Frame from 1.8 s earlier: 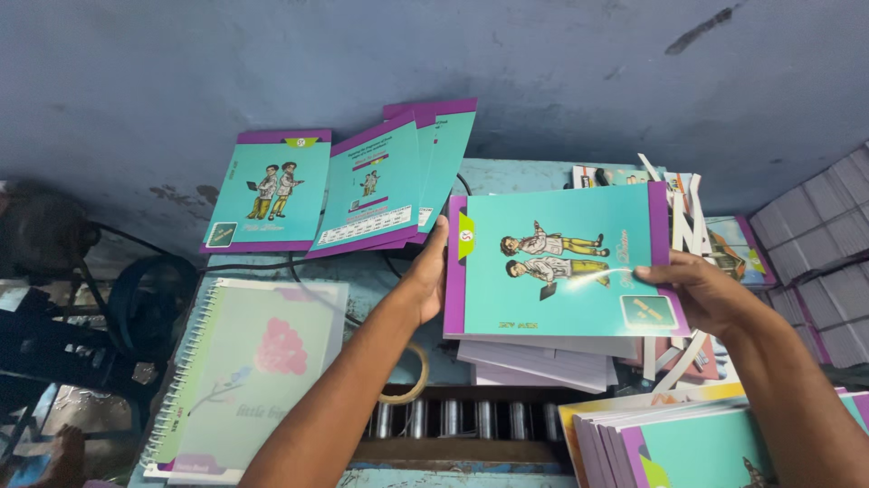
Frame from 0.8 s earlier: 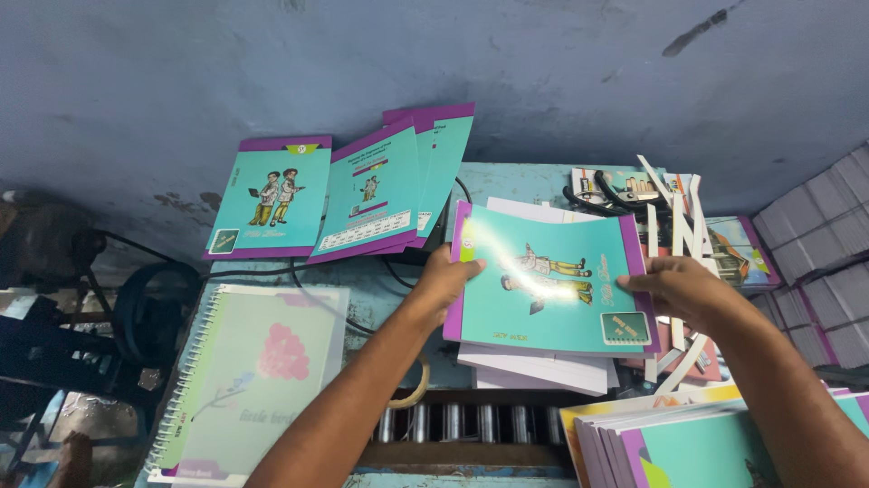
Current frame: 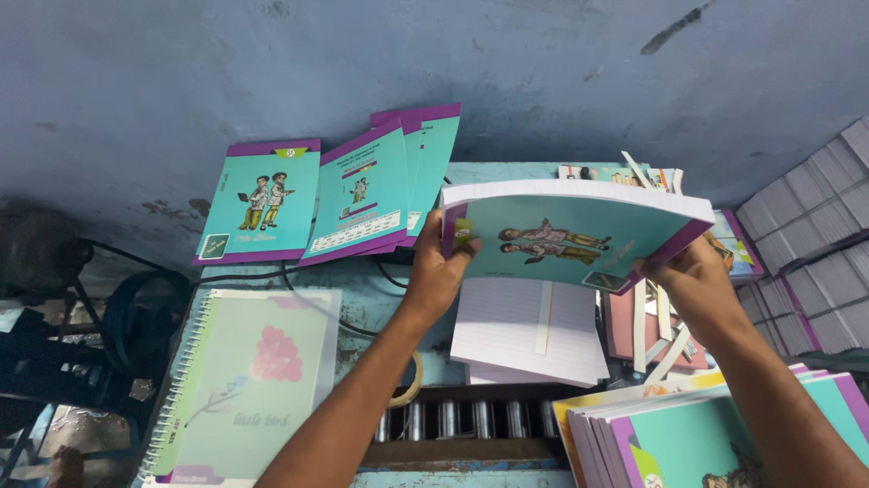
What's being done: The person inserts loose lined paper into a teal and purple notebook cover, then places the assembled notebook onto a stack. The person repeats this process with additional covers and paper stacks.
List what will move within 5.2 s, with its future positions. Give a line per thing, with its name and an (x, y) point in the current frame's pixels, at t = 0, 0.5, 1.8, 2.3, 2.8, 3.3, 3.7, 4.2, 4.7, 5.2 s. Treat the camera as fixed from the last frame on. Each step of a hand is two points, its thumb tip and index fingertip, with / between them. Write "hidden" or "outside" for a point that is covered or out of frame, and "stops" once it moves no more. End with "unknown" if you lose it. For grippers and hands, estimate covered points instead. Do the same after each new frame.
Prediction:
teal and purple notebook: (570, 236) (568, 241) (571, 244) (571, 241) (571, 233) (561, 262) (547, 282) stops
left hand: (477, 242)/(467, 220) (467, 244)/(460, 216) (475, 248)/(474, 227) (475, 250)/(469, 223) (481, 232)/(475, 220) (483, 245)/(482, 240) (481, 261)/(483, 259) (483, 265)/(458, 257) (481, 262)/(481, 272) (477, 273)/(468, 264)
right hand: (642, 261)/(644, 233) (646, 270)/(643, 249) (639, 266)/(641, 246) (635, 267)/(635, 247) (642, 264)/(636, 249) (648, 260)/(636, 252) (620, 284)/(614, 285) (614, 287)/(617, 287) (612, 280)/(604, 291) (601, 290)/(609, 296)

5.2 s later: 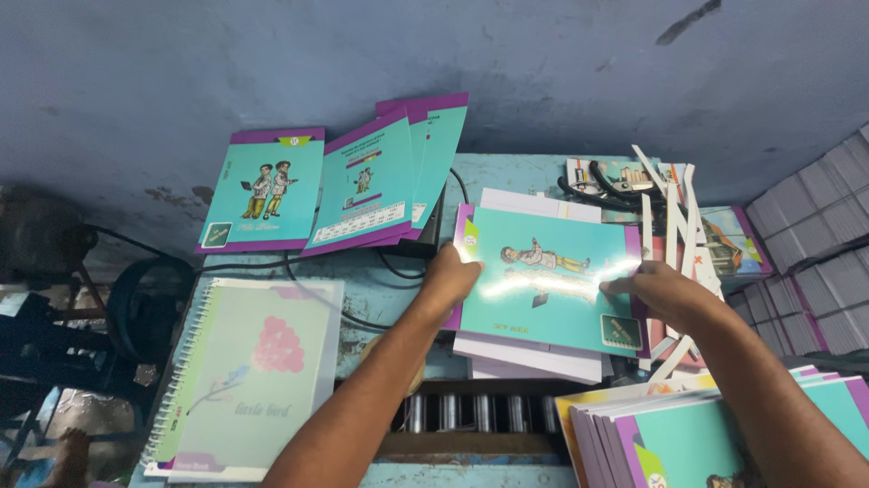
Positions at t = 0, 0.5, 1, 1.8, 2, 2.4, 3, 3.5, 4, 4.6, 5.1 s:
translucent plastic sheet: (258, 375) (258, 375) (258, 375) (258, 375) (266, 371) (256, 377) (242, 381) (221, 399) hidden (442, 269) (543, 264)
left hand: (481, 266)/(471, 256) (482, 259)/(475, 249) (489, 257)/(477, 242) (371, 292)/(382, 275) (354, 312)/(368, 267) (359, 283)/(367, 269) (346, 280)/(341, 273) (332, 284)/(335, 281) (321, 217)/(327, 214) (368, 148)/(371, 142) (448, 225)/(438, 201)
right hand: (605, 285)/(613, 292) (603, 281)/(632, 260) (614, 279)/(591, 262) (627, 273)/(623, 255) (614, 272)/(607, 248) (565, 278)/(553, 258) (534, 276)/(527, 243) (477, 281)/(479, 241) (410, 311)/(422, 302) (565, 245)/(559, 247) (618, 247)/(612, 251)

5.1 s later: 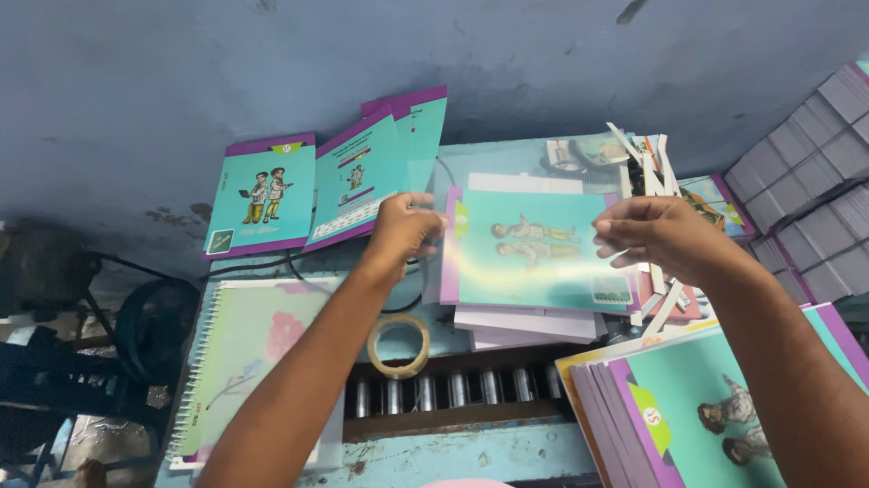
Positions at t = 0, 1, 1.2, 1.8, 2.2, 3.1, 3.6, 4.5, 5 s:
teal and purple notebook: (536, 248) (536, 248) (536, 248) (535, 252) (536, 253) (544, 250) (546, 241) (563, 195) (560, 192)
translucent plastic sheet: (530, 225) (534, 251) (535, 251) (534, 260) (536, 260) (544, 260) (547, 252) (568, 215) (567, 214)
left hand: (442, 219)/(431, 199) (460, 238)/(446, 214) (460, 236)/(446, 215) (462, 241)/(438, 218) (463, 244)/(454, 249) (479, 234)/(447, 230) (474, 231)/(461, 213) (477, 213)/(459, 185) (477, 215)/(468, 195)
right hand: (608, 225)/(603, 229) (606, 267)/(625, 277) (608, 270)/(626, 278) (612, 272)/(630, 250) (615, 266)/(614, 263) (604, 239)/(602, 258) (619, 236)/(619, 239) (642, 228)/(635, 205) (643, 223)/(636, 197)

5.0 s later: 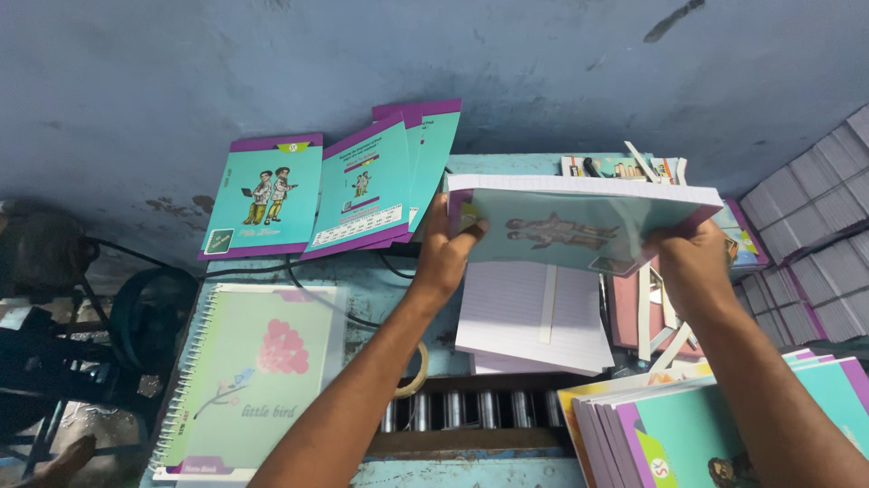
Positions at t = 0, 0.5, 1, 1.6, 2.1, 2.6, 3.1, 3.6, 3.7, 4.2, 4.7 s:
teal and purple notebook: (576, 224) (575, 222) (575, 221) (575, 212) (667, 261) (784, 374) (772, 408) (778, 422) (775, 425) (754, 428) (754, 434)
translucent plastic sheet: (576, 230) (575, 228) (575, 226) (575, 214) (668, 264) (788, 380) (778, 416) (786, 434) (784, 436) (761, 437) (760, 441)
left hand: (483, 225)/(475, 203) (485, 224)/(474, 202) (483, 225)/(475, 207) (486, 213)/(477, 189) (552, 238)/(548, 226) (662, 351)/(647, 329) (665, 400)/(648, 368) (640, 391)/(640, 376) (637, 392)/(639, 379) (631, 399)/(633, 387) (632, 406)/(635, 398)
right hand: (652, 243)/(646, 216) (647, 238)/(641, 217) (647, 241)/(641, 220) (673, 222)/(664, 203) (773, 228)/(777, 183) outside outside/(857, 318) outside/(851, 332) (868, 378)/(851, 336) (837, 379)/(821, 342) (834, 389)/(819, 365)

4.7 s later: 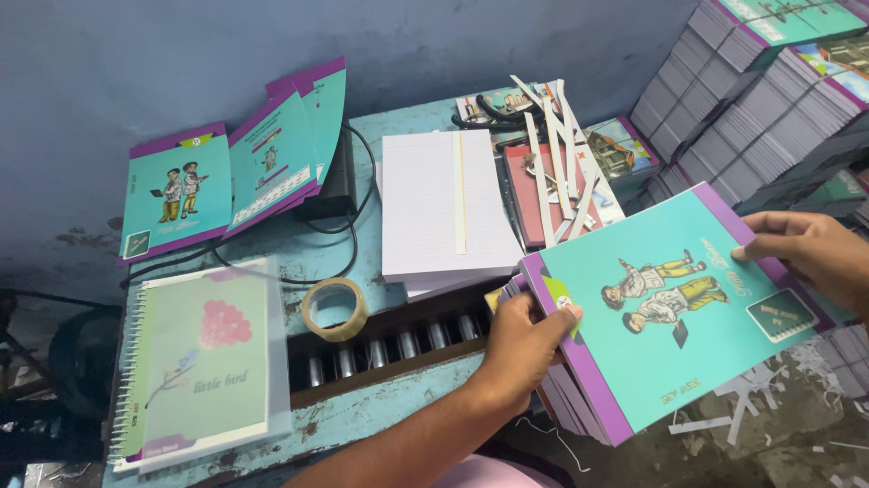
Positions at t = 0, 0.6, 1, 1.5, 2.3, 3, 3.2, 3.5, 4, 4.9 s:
teal and purple notebook: (672, 301) (683, 307) (682, 308) (682, 313) (697, 322) (680, 317) stops
translucent plastic sheet: (672, 301) (683, 307) (682, 308) (682, 313) (697, 322) (680, 317) stops
narrow white paper strip: (459, 191) (459, 191) (459, 191) (459, 191) (459, 191) (459, 191) (459, 191) (459, 191) (480, 201) (578, 176)
left hand: (574, 310)/(578, 305) (580, 313)/(587, 315) (576, 317)/(552, 340) (576, 313)/(541, 351) (564, 297)/(544, 359) (446, 224)/(437, 245) (441, 221)/(433, 238) (440, 229)/(425, 229) (450, 260)/(424, 241) (452, 263)/(442, 264)
right hand: (739, 258)/(726, 243) (749, 259)/(733, 244) (754, 261)/(739, 246) (757, 265)/(743, 241) (753, 273)/(744, 253) (626, 145)/(639, 122) (571, 141)/(578, 117) (522, 174)/(536, 141) (488, 208)/(530, 199) (581, 170)/(592, 173)

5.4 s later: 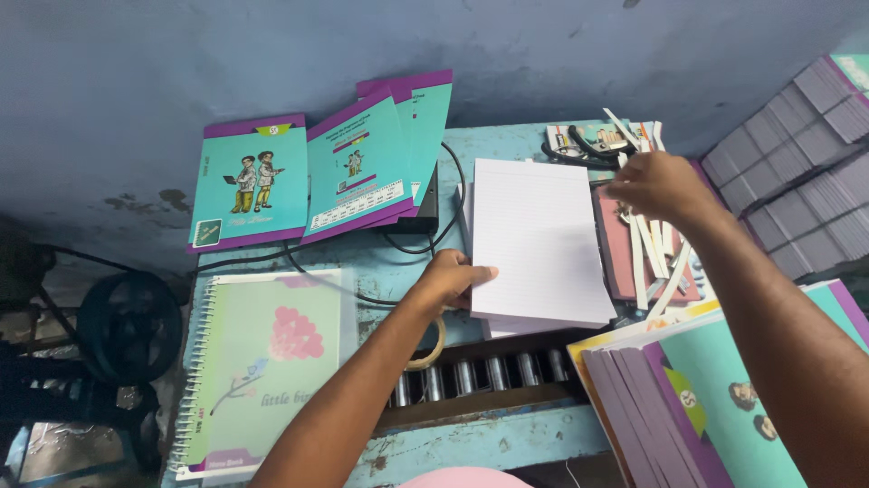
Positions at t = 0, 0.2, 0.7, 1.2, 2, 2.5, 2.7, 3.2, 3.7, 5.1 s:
sheaf of lined paper: (536, 240) (536, 240) (539, 239) (544, 239) (550, 240) (550, 239) (550, 239) (549, 241) (546, 239) (576, 222)
left hand: (493, 268)/(480, 272) (473, 236)/(478, 265) (469, 225)/(509, 262) (486, 225)/(524, 259) (482, 227)/(520, 260) (479, 227)/(517, 260) (479, 229)/(517, 263) (478, 229)/(513, 262) (476, 229)/(513, 263) (513, 280)/(505, 269)
right hand: (605, 192)/(621, 193) (554, 208)/(568, 209) (501, 264)/(543, 266) (535, 265)/(550, 252) (537, 260)/(561, 238) (534, 258)/(557, 240) (533, 261)/(555, 244) (534, 260)/(553, 242) (532, 260)/(547, 253) (597, 218)/(602, 201)

